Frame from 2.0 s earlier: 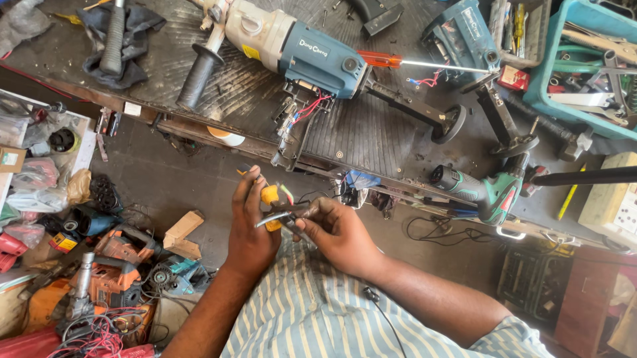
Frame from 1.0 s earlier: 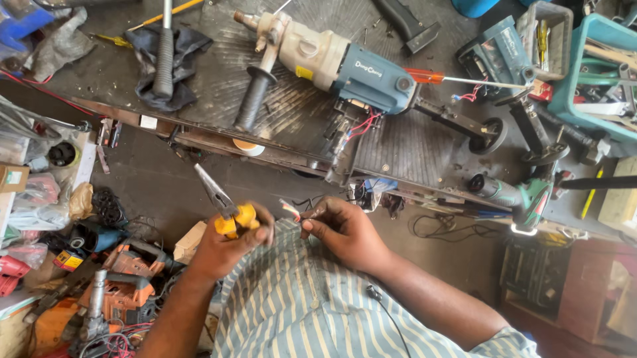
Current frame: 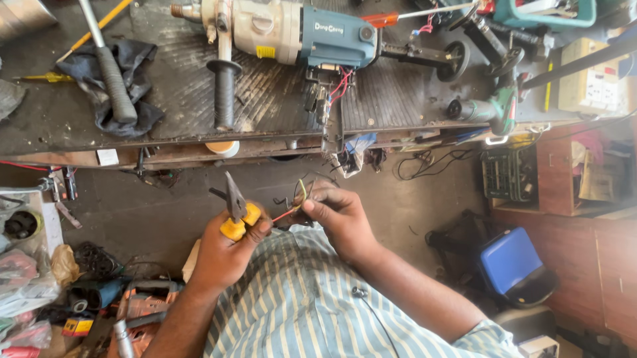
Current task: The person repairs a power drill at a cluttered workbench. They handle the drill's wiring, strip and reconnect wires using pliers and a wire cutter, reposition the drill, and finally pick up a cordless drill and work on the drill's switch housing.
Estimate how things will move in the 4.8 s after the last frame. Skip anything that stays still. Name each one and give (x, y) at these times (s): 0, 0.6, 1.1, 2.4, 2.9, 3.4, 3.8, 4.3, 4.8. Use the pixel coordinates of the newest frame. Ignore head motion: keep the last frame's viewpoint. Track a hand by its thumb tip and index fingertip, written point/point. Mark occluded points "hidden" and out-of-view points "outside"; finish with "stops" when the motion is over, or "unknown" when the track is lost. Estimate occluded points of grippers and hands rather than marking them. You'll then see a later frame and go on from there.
yellow-handled long-nose pliers: (238, 215) (263, 206) (318, 192) (338, 198) (352, 183) (373, 193) (380, 200) stops
black power cable with coloured wire ends: (300, 206) (326, 183) (352, 164) (338, 174) (357, 149) (389, 166) (396, 173) (426, 172) (429, 171)
green-handled long-nose pliers: hidden hidden hidden hidden outside (476, 99) (485, 102) (488, 104) (496, 104)
left hand: (268, 224)/(266, 223) (269, 213)/(256, 194) (328, 197)/(315, 186) (359, 200)/(355, 198) (373, 184)/(366, 184) (395, 198)/(375, 184) (404, 206)/(387, 193) stops
right hand: (307, 206)/(301, 207) (345, 176)/(345, 177) (375, 156)/(373, 154) outside outside (549, 28)/(529, 47) (549, 25)/(536, 62) (553, 18)/(541, 68) (567, 9)/(551, 72)

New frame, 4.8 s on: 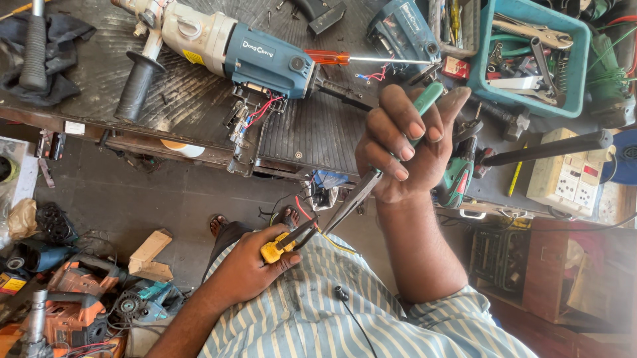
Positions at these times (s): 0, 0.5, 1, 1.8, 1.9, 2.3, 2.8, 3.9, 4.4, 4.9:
yellow-handled long-nose pliers: (281, 245) (280, 244) (282, 235) (320, 213) (303, 202) (297, 202) (295, 201) (337, 129) (342, 175) (319, 226)
black power cable with coloured wire ends: (315, 226) (316, 226) (317, 205) (365, 162) (349, 144) (334, 146) (333, 144) (368, 40) (385, 86) (383, 149)
green-handled long-nose pliers: (379, 171) (373, 173) (378, 156) (504, 21) (504, 24) (488, 100) (463, 119) hidden hidden (492, 36)
left hand: (299, 260)/(291, 235) (299, 259)/(291, 236) (300, 244)/(288, 232) (338, 226)/(326, 229) (319, 218)/(312, 227) (316, 213)/(305, 222) (315, 211)/(304, 220) (352, 135)/(341, 153) (361, 184)/(348, 203) (340, 238)/(324, 249)
right hand: (467, 86)/(434, 150) (461, 90)/(427, 151) (484, 83)/(422, 87) outside outside/(555, 12) (611, 83)/(562, 69) (596, 107)/(532, 85) unknown

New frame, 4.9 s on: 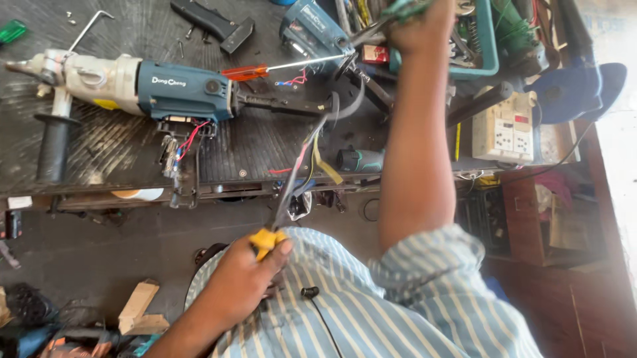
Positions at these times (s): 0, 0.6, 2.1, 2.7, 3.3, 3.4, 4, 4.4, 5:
yellow-handled long-nose pliers: (268, 237) (227, 246) (142, 252) (107, 277) (153, 259) (141, 250) (120, 234) (161, 237) (172, 274)
black power cable with coloured wire ends: (312, 147) (264, 195) (160, 260) (139, 320) (148, 286) (152, 276) (148, 232) (181, 224) (205, 266)
green-handled long-nose pliers: (392, 17) (398, 53) stops
left hand: (290, 243)/(280, 258) (244, 262)/(238, 237) (152, 274)/(166, 268) (114, 309)/(134, 293) (161, 281)/(167, 270) (149, 267)/(153, 252) (134, 239)/(118, 198) (169, 225)/(149, 199) (197, 261)/(182, 252)
right hand: outside (304, 156)/(287, 146) (141, 268)/(158, 256) (172, 339)/(147, 317) (149, 340)/(146, 284) (151, 326)/(145, 283) (159, 268)/(160, 249) (190, 258)/(197, 255) (224, 281)/(217, 269)

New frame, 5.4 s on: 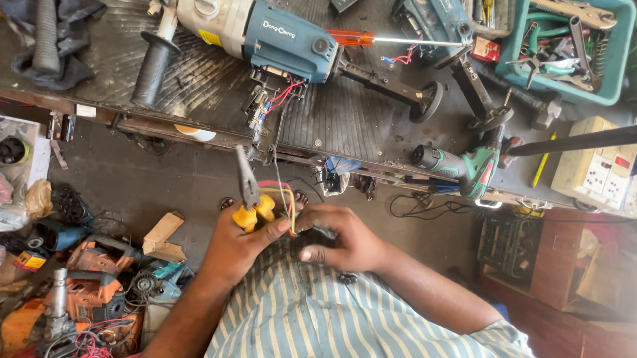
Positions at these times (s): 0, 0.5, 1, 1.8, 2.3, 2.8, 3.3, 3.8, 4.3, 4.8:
yellow-handled long-nose pliers: (252, 204) (222, 209) (198, 195) (196, 180) (244, 214) (256, 214) (246, 219) (125, 175) (152, 196) (183, 194)
black power cable with coloured wire ends: (292, 221) (299, 214) (293, 225) (265, 213) (283, 214) (273, 207) (264, 213) (235, 199) (197, 207) (215, 216)
left hand: (282, 224)/(284, 203) (268, 208)/(260, 197) (250, 201)/(236, 182) (238, 191)/(230, 188) (253, 222)/(242, 201) (255, 231)/(244, 203) (252, 234)/(239, 211) (172, 185)/(172, 180) (183, 210)/(185, 202) (189, 211)/(200, 202)
right hand: (301, 247)/(298, 232) (309, 211)/(304, 209) (351, 219)/(314, 250) (272, 224)/(266, 196) (289, 200)/(281, 204) (277, 218)/(276, 214) (272, 225)/(274, 218) (237, 205)/(227, 195) (200, 216)/(205, 213) (220, 213)/(224, 213)

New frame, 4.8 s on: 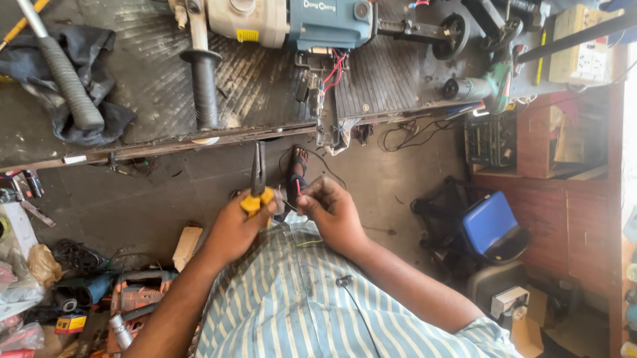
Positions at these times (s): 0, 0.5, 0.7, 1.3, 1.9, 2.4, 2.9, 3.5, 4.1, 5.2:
yellow-handled long-nose pliers: (258, 196) (274, 189) (268, 189) (247, 169) (271, 185) (272, 185) (279, 190) (266, 190) (264, 197) (79, 42)
black power cable with coloured wire ends: (298, 204) (293, 199) (288, 195) (284, 192) (311, 196) (311, 198) (305, 190) (303, 201) (294, 202) (315, 160)
left hand: (273, 208)/(274, 197) (263, 193)/(269, 162) (263, 198)/(264, 172) (277, 170)/(271, 164) (278, 194)/(271, 159) (284, 196)/(279, 165) (291, 201)/(286, 178) (267, 197)/(262, 177) (269, 213)/(267, 188) (332, 171)/(325, 133)
right hand: (302, 200)/(304, 198) (297, 199)/(291, 192) (287, 206)/(283, 190) (265, 182)/(292, 185) (321, 193)/(327, 182) (325, 195)/(342, 189) (317, 185)/(337, 185) (294, 199)/(293, 192) (278, 231)/(293, 205) (329, 159)/(330, 147)

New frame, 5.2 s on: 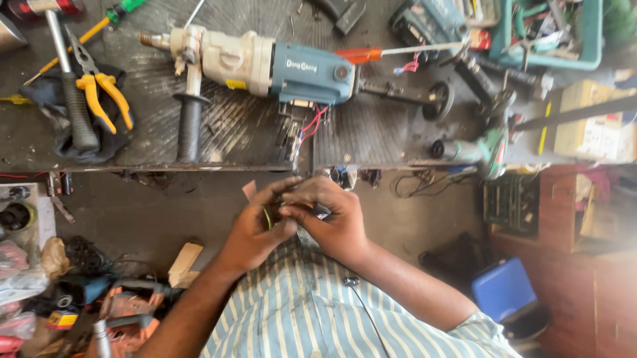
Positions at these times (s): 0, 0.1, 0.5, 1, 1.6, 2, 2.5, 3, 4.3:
black power cable with coloured wire ends: (273, 208) (284, 189) (295, 180) (260, 194) (180, 192) (138, 187) (145, 191) (146, 192) (119, 170)
left hand: (284, 222)/(292, 182) (294, 200)/(295, 182) (295, 189)/(303, 195) (273, 196)/(263, 185) (195, 200)/(192, 201) (172, 199)/(173, 200) (170, 202)/(175, 214) (170, 207)/(164, 209) (133, 161)/(145, 162)
right hand: (288, 209)/(288, 198) (303, 197)/(305, 186) (325, 175)/(312, 168) (283, 176)/(291, 191) (215, 177)/(222, 194) (168, 189)/(151, 179) (172, 189)/(178, 177) (173, 185)/(185, 175) (202, 20)/(212, 21)

